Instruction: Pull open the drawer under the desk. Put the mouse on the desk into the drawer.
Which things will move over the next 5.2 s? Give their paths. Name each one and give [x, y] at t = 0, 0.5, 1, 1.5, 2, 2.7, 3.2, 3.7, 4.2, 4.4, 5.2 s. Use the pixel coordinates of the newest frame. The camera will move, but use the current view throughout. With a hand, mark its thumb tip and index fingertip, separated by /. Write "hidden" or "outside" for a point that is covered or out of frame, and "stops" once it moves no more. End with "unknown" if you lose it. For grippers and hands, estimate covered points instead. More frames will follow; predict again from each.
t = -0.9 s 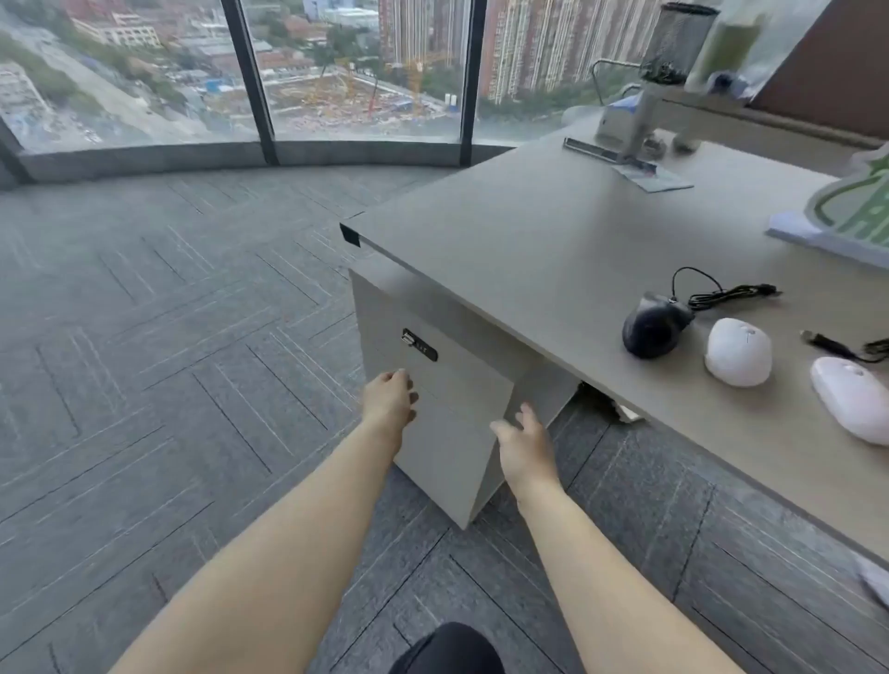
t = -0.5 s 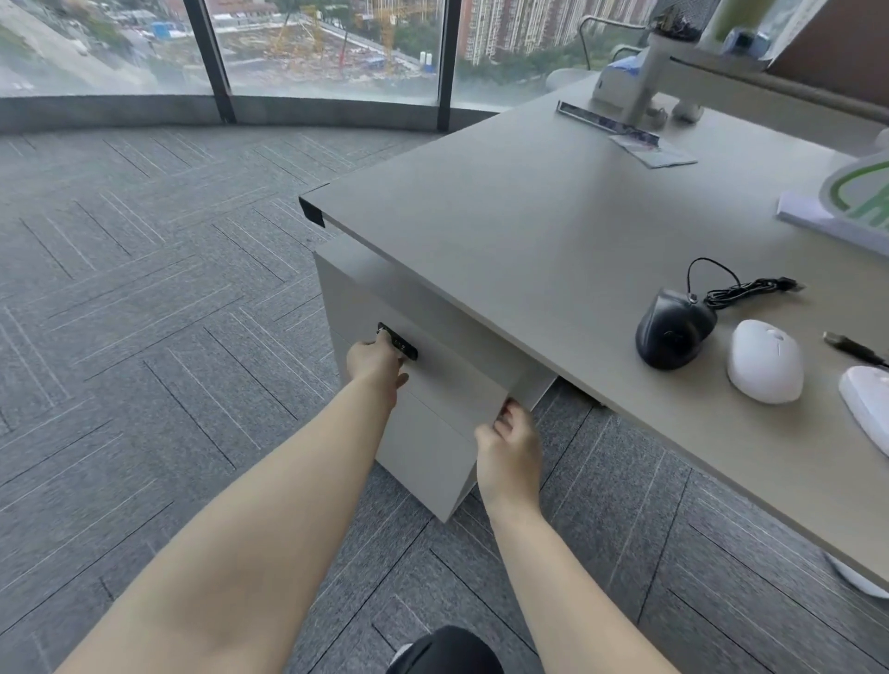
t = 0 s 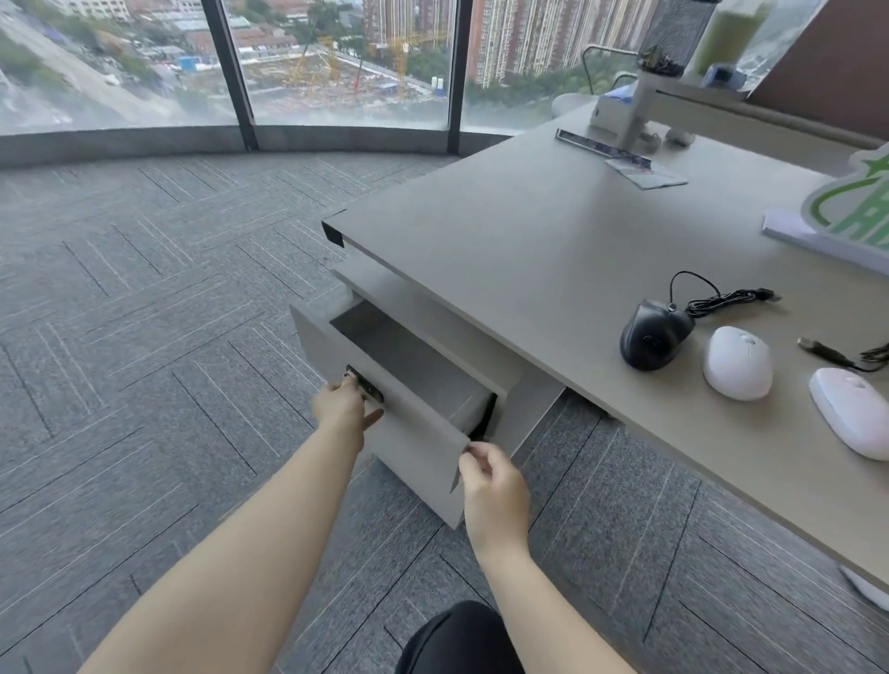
grey top drawer with lock: [396, 382] [326, 466] [301, 476] [320, 443] stops
black wired mouse: [656, 335] [656, 335] [656, 335] [655, 334] [636, 308] [300, 287] [318, 427] [320, 434] [323, 442] stops
white wireless mouse: [738, 363] [738, 363] [738, 363] [724, 359] [738, 359] [441, 320] [419, 388] [405, 427] stops
pale pink wireless mouse: [851, 411] [851, 411] [851, 411] [851, 411] [851, 411] [851, 411] [851, 411] [851, 411] [851, 411] [863, 401] [695, 300]
black wired mouse: hidden hidden hidden outside outside outside outside outside outside outside [882, 342]
left hand: [354, 382]/[356, 383] [201, 495]/[214, 491] [139, 500]/[135, 481] [660, 350]/[645, 304] [668, 325]/[646, 288] [320, 299]/[286, 258] [336, 433]/[309, 408] [347, 343]/[347, 337] [858, 387]/[834, 361] outside [718, 318]/[702, 269]
right hand: [467, 456]/[458, 445] [295, 633]/[301, 645] [323, 607]/[319, 633] [718, 364]/[743, 307] [735, 376]/[740, 341] [429, 345]/[432, 275] [390, 417]/[397, 386] [403, 358]/[401, 338] outside outside [849, 357]/[881, 293]

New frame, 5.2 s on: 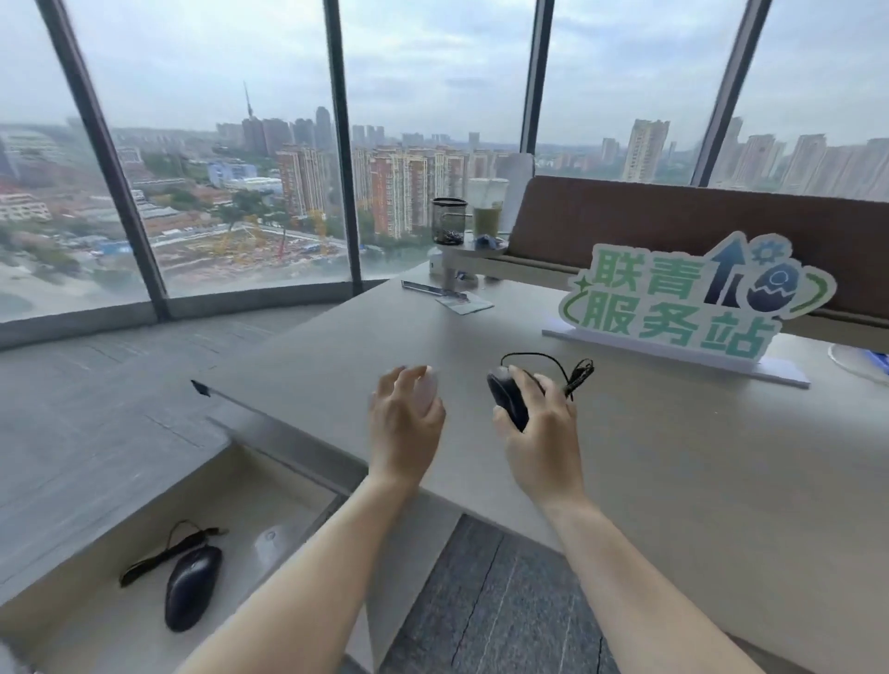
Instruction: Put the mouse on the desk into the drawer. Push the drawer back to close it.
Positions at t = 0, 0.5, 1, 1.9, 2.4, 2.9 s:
grey top drawer with lock: [181, 563] [181, 563] [181, 563] [135, 615] [139, 634] [218, 547]
pale pink wireless mouse: [422, 392] [73, 481] [97, 604] [110, 663] stops
black wired mouse: [510, 397] [198, 394] [190, 557] [186, 597] [183, 626] [183, 626]
left hand: [434, 401]/[424, 372] [97, 486]/[82, 461] [120, 602]/[110, 579] [16, 597]/[27, 569] outside [174, 595]/[168, 556]
right hand: [500, 410]/[504, 370] [191, 406]/[204, 360] [184, 564]/[199, 530] [159, 612]/[157, 629] outside [226, 627]/[253, 599]

